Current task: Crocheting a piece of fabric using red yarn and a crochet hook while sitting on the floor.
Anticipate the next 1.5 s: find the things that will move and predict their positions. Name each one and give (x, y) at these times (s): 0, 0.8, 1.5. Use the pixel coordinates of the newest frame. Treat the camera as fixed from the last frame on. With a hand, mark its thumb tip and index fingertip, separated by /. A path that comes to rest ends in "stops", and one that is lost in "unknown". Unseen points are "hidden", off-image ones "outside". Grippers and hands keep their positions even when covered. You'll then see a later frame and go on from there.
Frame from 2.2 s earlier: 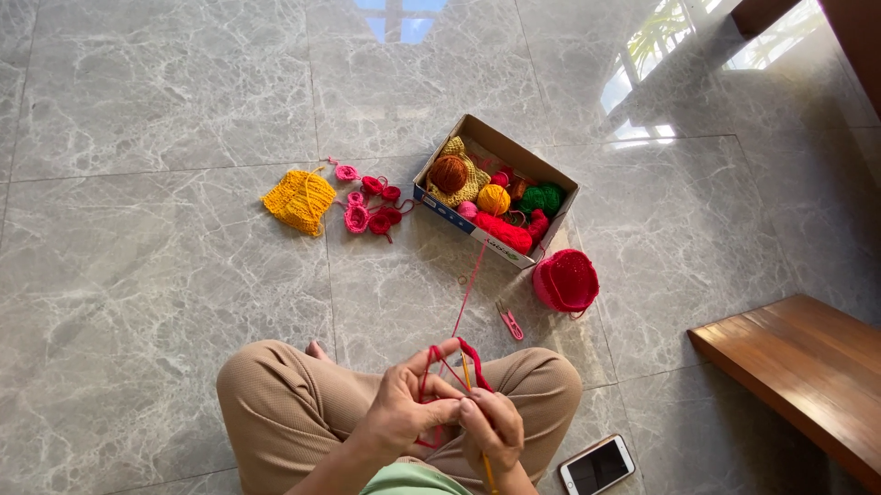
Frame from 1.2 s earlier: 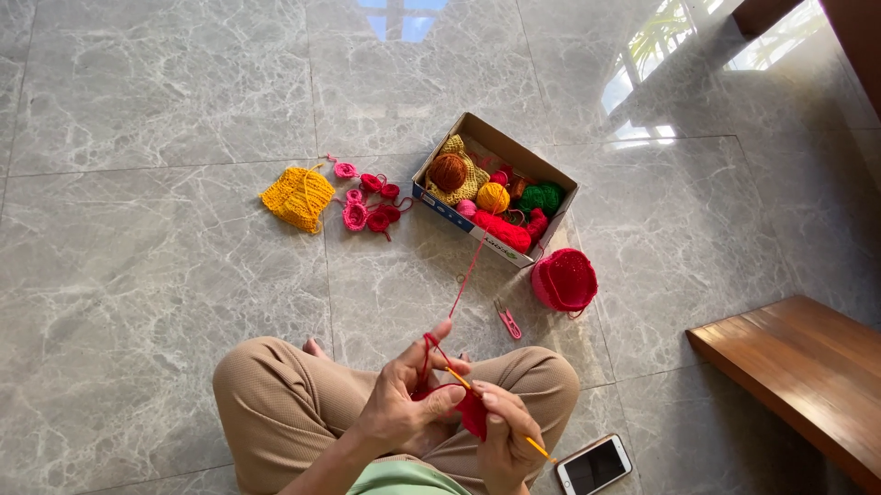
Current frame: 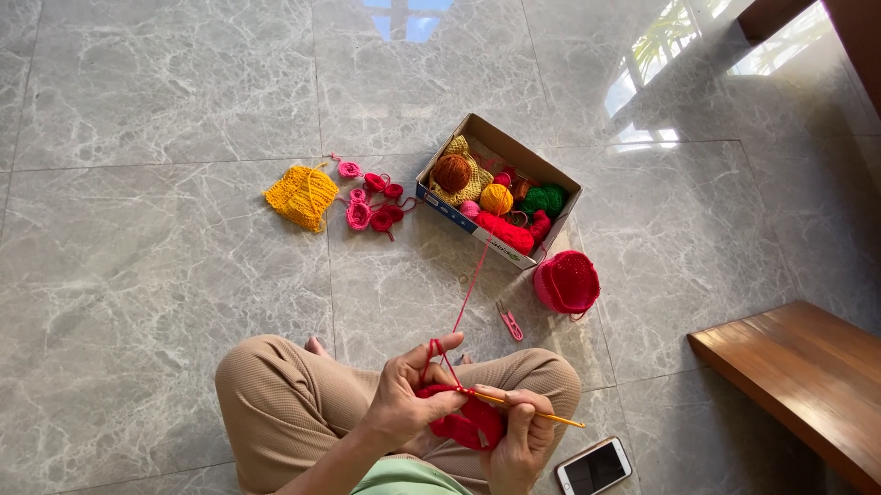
orange crochet hook: (524, 408) (516, 409) (485, 418)
red crocheted strip: (465, 419) (466, 422) (462, 400)
right hand: (529, 410)/(514, 399) (523, 413)/(506, 402) (479, 408)/(477, 401)

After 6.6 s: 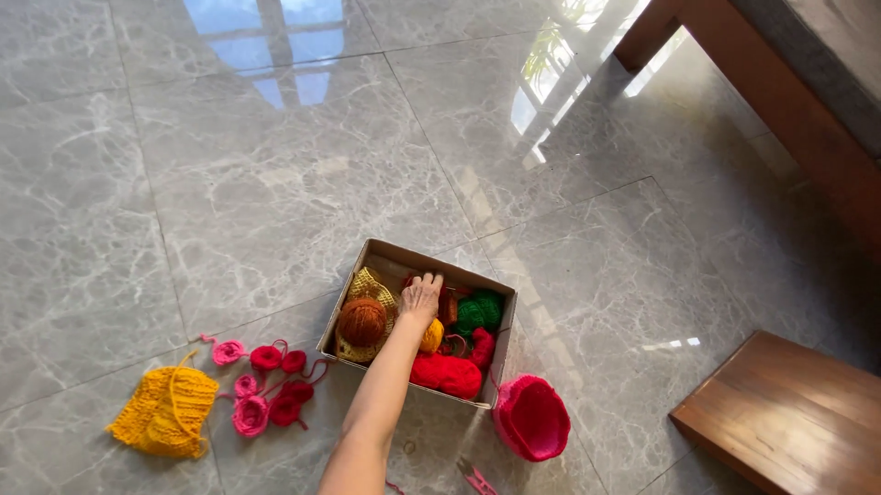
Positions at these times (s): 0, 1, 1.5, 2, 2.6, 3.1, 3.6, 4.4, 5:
orange crochet hook: hidden outside outside outside (535, 458) (523, 420) outside outside outside
red crocheted strip: hidden outside outside outside outside (518, 457) outside outside outside
small crimson yarn skein: (414, 282) (318, 486) outside outside (385, 384) (397, 346) (388, 352) (371, 315) (371, 315)
cardboard box of yarn: (418, 325) (418, 325) (418, 325) (418, 325) (418, 325) (430, 326) (427, 331) (440, 330) (440, 330)
rust-brown yarn ball: (362, 320) (362, 320) (362, 320) (362, 320) (362, 320) (362, 320) (362, 320) (417, 298) (429, 300)
tangled pink yarn strand: hidden (371, 420) outside outside (518, 435) (497, 342) stops
left hand: (431, 294)/(436, 283) (337, 417)/(353, 380) outside outside (395, 380)/(382, 358) (380, 353)/(386, 337) (372, 338)/(374, 336) (408, 317)/(423, 288) outside/(442, 466)

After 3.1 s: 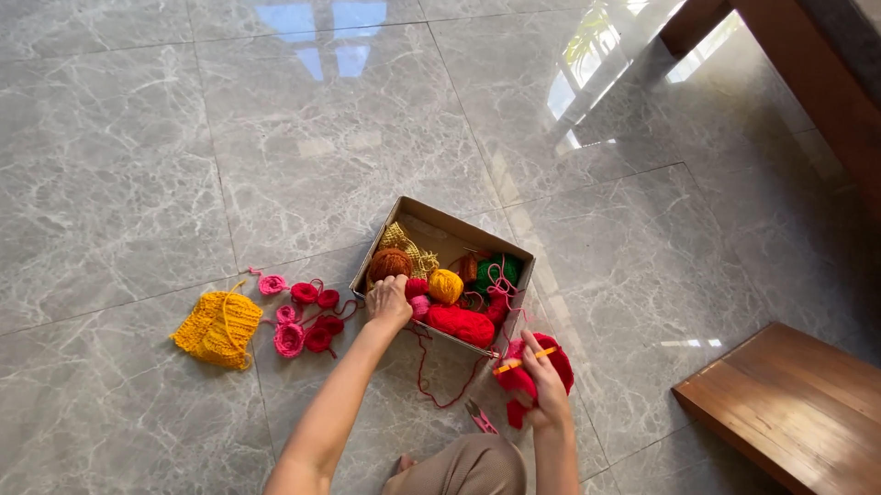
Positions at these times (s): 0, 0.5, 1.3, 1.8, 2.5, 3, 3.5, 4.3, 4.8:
orange crochet hook: (524, 360) (521, 439) (537, 440) (510, 427) outside outside outside outside outside
red crocheted strip: (518, 391) (515, 468) (524, 458) (495, 459) outside outside outside outside outside
small crimson yarn skein: (413, 287) (405, 292) (390, 257) stops
rust-brown yarn ball: (390, 265) (390, 265) (433, 247) (444, 245) stops
left hand: (397, 300)/(402, 287) (390, 286)/(392, 284) (423, 269)/(439, 243) (424, 446)/(449, 384) outside outside outside outside outside
right hand: (529, 353)/(523, 330) (528, 427)/(513, 405) (546, 428)/(530, 408) (520, 425)/(506, 406) outside outside outside outside outside

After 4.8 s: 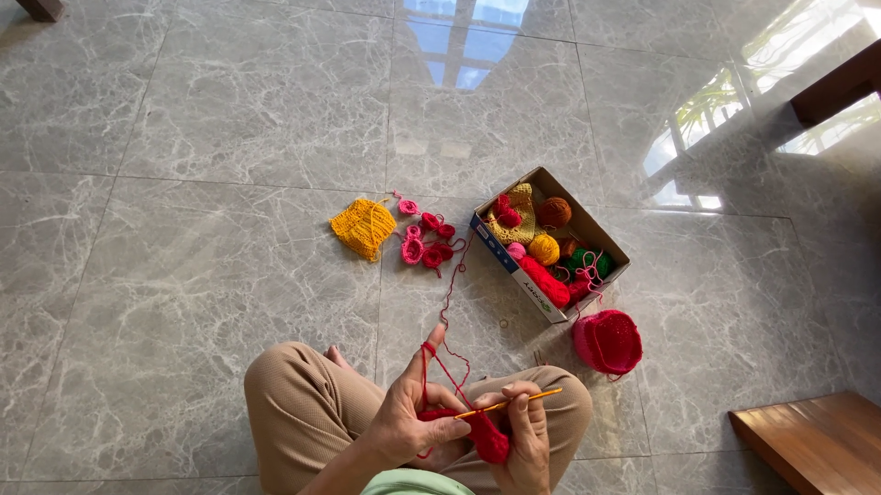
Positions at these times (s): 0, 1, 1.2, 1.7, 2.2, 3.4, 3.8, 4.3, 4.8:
orange crochet hook: (507, 403) (522, 403) (512, 400) (520, 411) (501, 416) (494, 457) (495, 441) (524, 427) (491, 431)
red crocheted strip: (478, 430) (466, 427) (468, 433) (466, 431) (470, 430) (462, 412) (462, 429) (462, 439) (461, 423)
left hand: (465, 429)/(440, 328) (442, 424)/(445, 342) (453, 437)/(449, 350) (442, 424)/(456, 364) (461, 431)/(447, 344) (445, 408)/(432, 337) (456, 425)/(445, 349) (449, 418)/(448, 346) (463, 416)/(451, 346)
right hand: (527, 401)/(509, 393) (524, 403)/(514, 404) (525, 397)/(512, 398) (529, 410)/(514, 408) (513, 419)/(494, 408) (478, 441)/(477, 432) (485, 438)/(482, 429) (530, 435)/(511, 425) (478, 424)/(471, 411)

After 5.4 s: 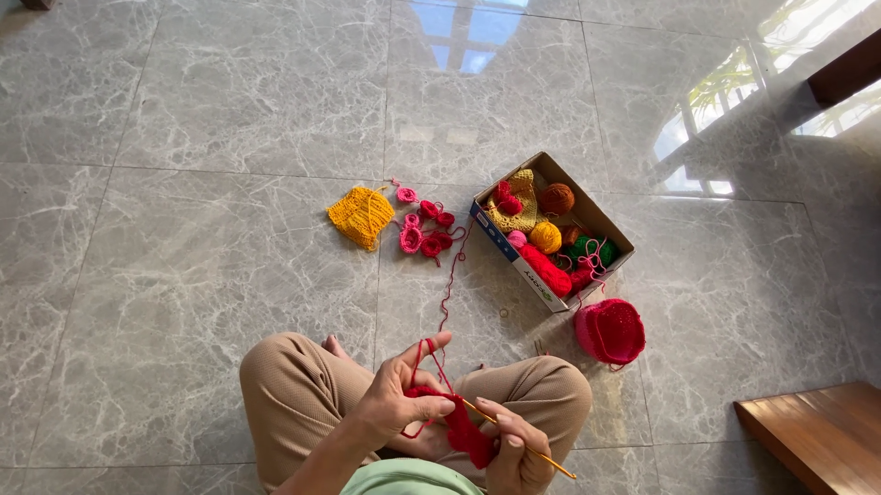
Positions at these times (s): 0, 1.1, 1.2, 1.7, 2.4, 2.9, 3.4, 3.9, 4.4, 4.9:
orange crochet hook: (519, 439) (503, 427) (522, 440) (521, 416) (494, 418) (509, 395) (518, 402) (502, 432) (484, 419) (509, 440)
red crocheted strip: (463, 430) (467, 424) (466, 429) (467, 428) (471, 405) (471, 424) (473, 422) (466, 412) (463, 400) (474, 424)
left hand: (447, 411)/(448, 339) (456, 418)/(463, 344) (445, 412)/(461, 345) (458, 413)/(472, 355) (465, 423)/(466, 354) (454, 419)/(470, 372) (447, 414)/(464, 376) (441, 407)/(463, 368) (468, 406)/(464, 348) (456, 417)/(462, 389)
right hand: (511, 436)/(501, 424) (498, 429)/(492, 416) (516, 437)/(506, 422) (527, 415)/(509, 411) (489, 415)/(485, 401) (529, 394)/(509, 397) (527, 402)/(508, 399) (486, 421)/(484, 412) (475, 415)/(475, 404) (508, 436)/(497, 425)

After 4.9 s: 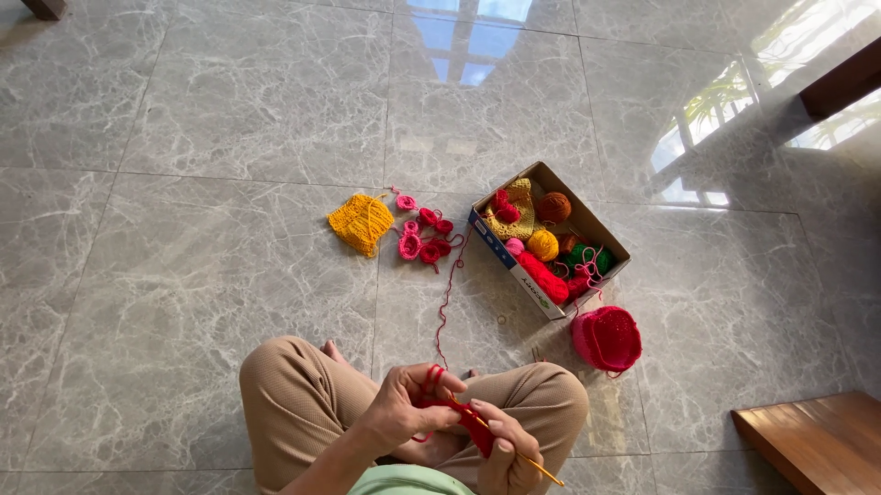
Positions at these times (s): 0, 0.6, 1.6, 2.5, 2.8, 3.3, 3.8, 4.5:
orange crochet hook: (507, 441) (523, 415) (521, 430) (493, 433) (499, 426) (520, 431) (525, 444) (505, 410)
red crocheted strip: (472, 426) (476, 433) (474, 427) (471, 415) (467, 427) (465, 429) (464, 443) (468, 442)
left hand: (455, 419)/(461, 391) (450, 413)/(460, 346) (453, 418)/(438, 328) (468, 419)/(453, 341) (452, 414)/(451, 348) (437, 406)/(449, 350) (441, 433)/(461, 356) (454, 432)/(450, 356)
right hand: (505, 438)/(495, 427) (545, 419)/(523, 414) (524, 431)/(508, 420) (486, 419)/(481, 406) (497, 426)/(487, 415) (525, 429)/(510, 423) (533, 447)/(514, 434) (522, 408)/(502, 406)

